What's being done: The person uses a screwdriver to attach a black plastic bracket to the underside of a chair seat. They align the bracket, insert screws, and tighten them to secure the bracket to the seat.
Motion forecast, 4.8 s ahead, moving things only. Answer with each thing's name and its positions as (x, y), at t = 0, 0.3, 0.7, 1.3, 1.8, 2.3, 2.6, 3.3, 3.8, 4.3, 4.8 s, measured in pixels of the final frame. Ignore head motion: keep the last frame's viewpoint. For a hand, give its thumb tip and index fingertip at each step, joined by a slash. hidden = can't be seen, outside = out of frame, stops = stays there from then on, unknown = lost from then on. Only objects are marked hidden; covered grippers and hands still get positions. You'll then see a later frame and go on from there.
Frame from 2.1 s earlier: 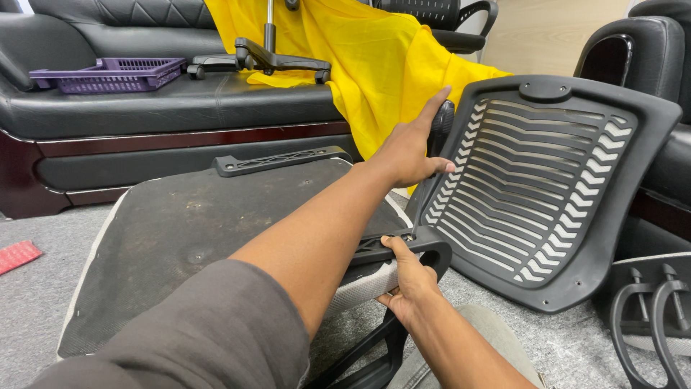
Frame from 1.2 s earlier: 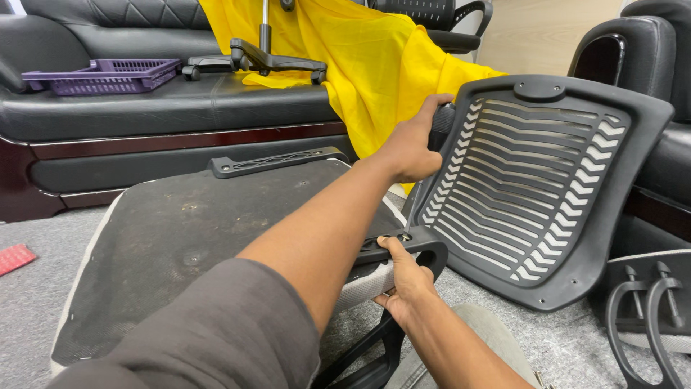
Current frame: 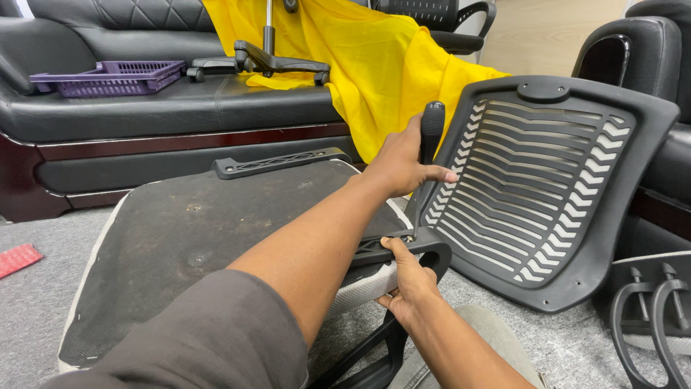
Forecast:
black-handled screwdriver: (429, 149) (440, 150) (439, 148) (438, 147) (442, 148) (455, 150) (451, 149) (452, 150) (447, 149) (442, 147) (442, 136)
left hand: (455, 183)/(426, 110) (449, 167)/(444, 132) (452, 170)/(438, 98) (455, 170)/(444, 95) (458, 172)/(457, 92) (469, 176)/(478, 100) (468, 170)/(474, 92) (466, 171)/(476, 103) (457, 167)/(473, 99) (463, 163)/(452, 96) (457, 148)/(452, 86)

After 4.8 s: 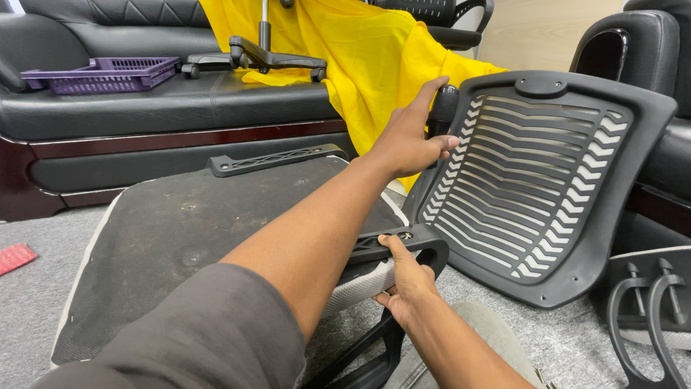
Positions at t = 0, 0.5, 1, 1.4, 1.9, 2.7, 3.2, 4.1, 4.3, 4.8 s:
black-handled screwdriver: (437, 132) (438, 138) (448, 143) (433, 140) (432, 138) (376, 210) (353, 224) (365, 230) (360, 227) (349, 224)
black plastic armrest bracket: (415, 279) (415, 279) (414, 279) (414, 280) (414, 279) (408, 282) (405, 285) (402, 303) (403, 303) (387, 301)
left hand: (452, 144)/(448, 82) (447, 144)/(439, 89) (464, 159)/(459, 89) (466, 159)/(437, 100) (447, 147)/(439, 121) (386, 238)/(362, 222) (360, 269)/(347, 245) (372, 276)/(355, 252) (369, 274)/(351, 248) (357, 266)/(338, 246)
right hand: (382, 238)/(383, 251) (383, 238)/(383, 253) (383, 239)/(381, 255) (384, 239)/(383, 254) (383, 238)/(383, 254) (391, 230)/(385, 250) (395, 230)/(379, 253) (363, 297)/(373, 301) (360, 298)/(367, 303) (397, 274)/(399, 264)

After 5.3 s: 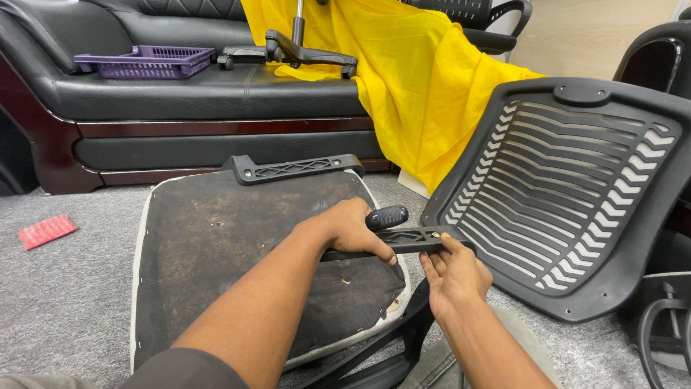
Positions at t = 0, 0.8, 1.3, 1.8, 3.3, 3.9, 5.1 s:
black-handled screwdriver: (379, 219) (380, 219) (382, 221) (382, 221) (378, 219) (385, 218) (333, 160)
black plastic armrest bracket: (413, 297) (416, 298) (411, 299) (415, 300) (367, 312) (371, 312) (361, 263)
metal screw: (435, 234) (424, 230) (416, 227) (439, 222) hidden hidden hidden
left hand: (385, 263)/(367, 241) (387, 262)/(366, 238) (387, 265)/(371, 243) (387, 264)/(367, 241) (388, 240)/(367, 244) (397, 240)/(378, 244) (355, 167)/(353, 182)
right hand: (447, 238)/(445, 241) (427, 231)/(433, 228) (415, 233)/(422, 226) (436, 221)/(445, 223) (553, 374)/(554, 371) (529, 314)/(529, 311) (342, 234)/(333, 246)

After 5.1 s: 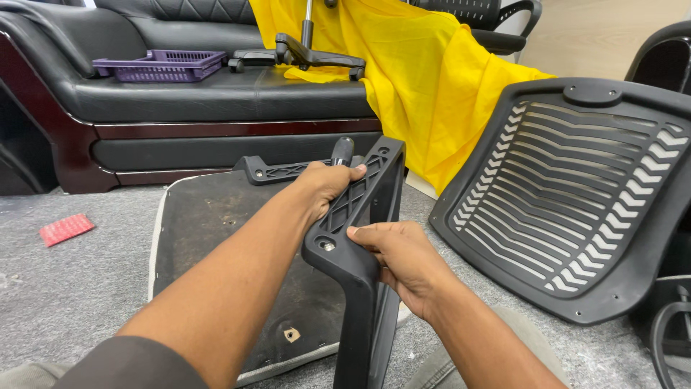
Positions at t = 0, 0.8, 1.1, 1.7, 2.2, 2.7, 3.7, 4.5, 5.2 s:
black-handled screwdriver: (341, 158) (283, 277) (272, 281) (276, 282) (278, 279) (290, 269) (307, 262) stops
black plastic armrest bracket: (369, 259) (363, 272) (358, 276) (365, 286) (367, 285) (372, 279) (379, 277) stops
metal screw: (327, 245) (327, 245) (327, 245) (325, 244) (323, 243) (372, 218) (547, 311) hidden hidden
left hand: (363, 165)/(361, 179) (300, 226)/(308, 248) (299, 235)/(294, 252) (303, 236)/(292, 256) (306, 233)/(295, 251) (315, 223)/(303, 239) (327, 215)/(317, 229) (331, 218)/(324, 230) (331, 216)/(326, 234)
right hand: (351, 230)/(341, 242) (347, 229)/(339, 240) (340, 233)/(337, 247) (314, 256)/(320, 237) (328, 250)/(335, 244) (379, 222)/(377, 220) (551, 318)/(550, 317) (558, 381)/(565, 382) (460, 244)/(471, 233)

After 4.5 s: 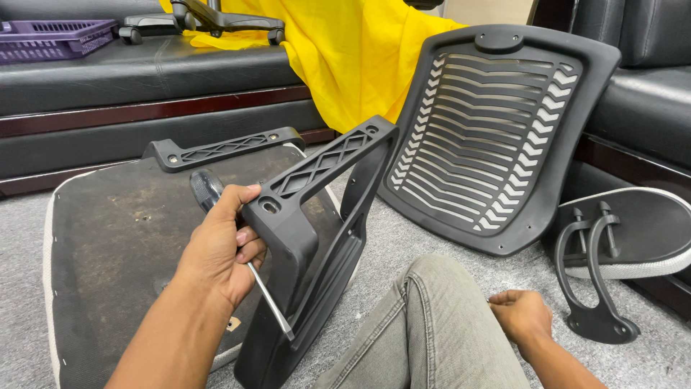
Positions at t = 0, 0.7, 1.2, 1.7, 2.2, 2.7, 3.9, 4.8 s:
black-handled screwdriver: (235, 238) (232, 241) (215, 238) (236, 224) (272, 198) (320, 124) (360, 171) (351, 208)
black plastic armrest bracket: (315, 246) (313, 246) (323, 254) (330, 269) (342, 261) (387, 205) (452, 190) (442, 193)
left hand: (252, 189)/(247, 203) (251, 187)/(249, 207) (246, 203)/(242, 223) (274, 229)/(269, 253) (308, 261)/(262, 231) (339, 182)/(306, 156) (358, 186)/(354, 182) (360, 208)/(350, 216)
right hand: (487, 307)/(493, 306) (392, 200)/(402, 189) (399, 172)/(410, 159) (412, 191)/(423, 181) (434, 193)/(431, 189) (482, 199)/(481, 184) (519, 223)/(524, 218) (502, 205)/(536, 205)

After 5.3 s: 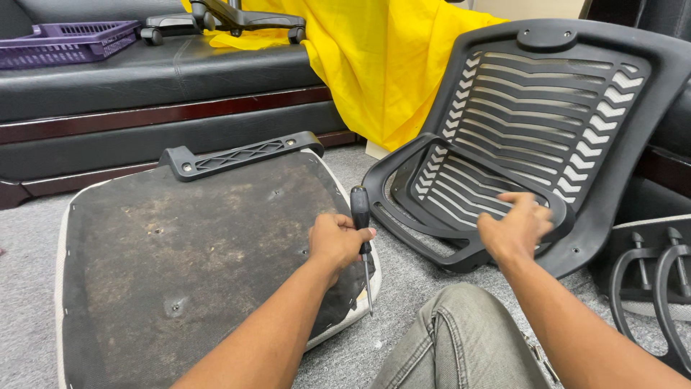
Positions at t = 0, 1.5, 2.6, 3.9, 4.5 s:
black-handled screwdriver: (364, 236) (352, 217) (379, 225) (328, 273) (347, 232)
chair seat with dark underside: (211, 268) (224, 274) (251, 271) (248, 273) (232, 277)
left hand: (372, 233)/(363, 234) (137, 274)/(60, 275) (183, 290)/(110, 335) (130, 222)/(86, 215) (120, 287)/(35, 305)
right hand: (485, 218)/(507, 196) (352, 232)/(374, 215) (373, 250)/(398, 242) (320, 305)/(348, 293) (346, 261)/(362, 256)

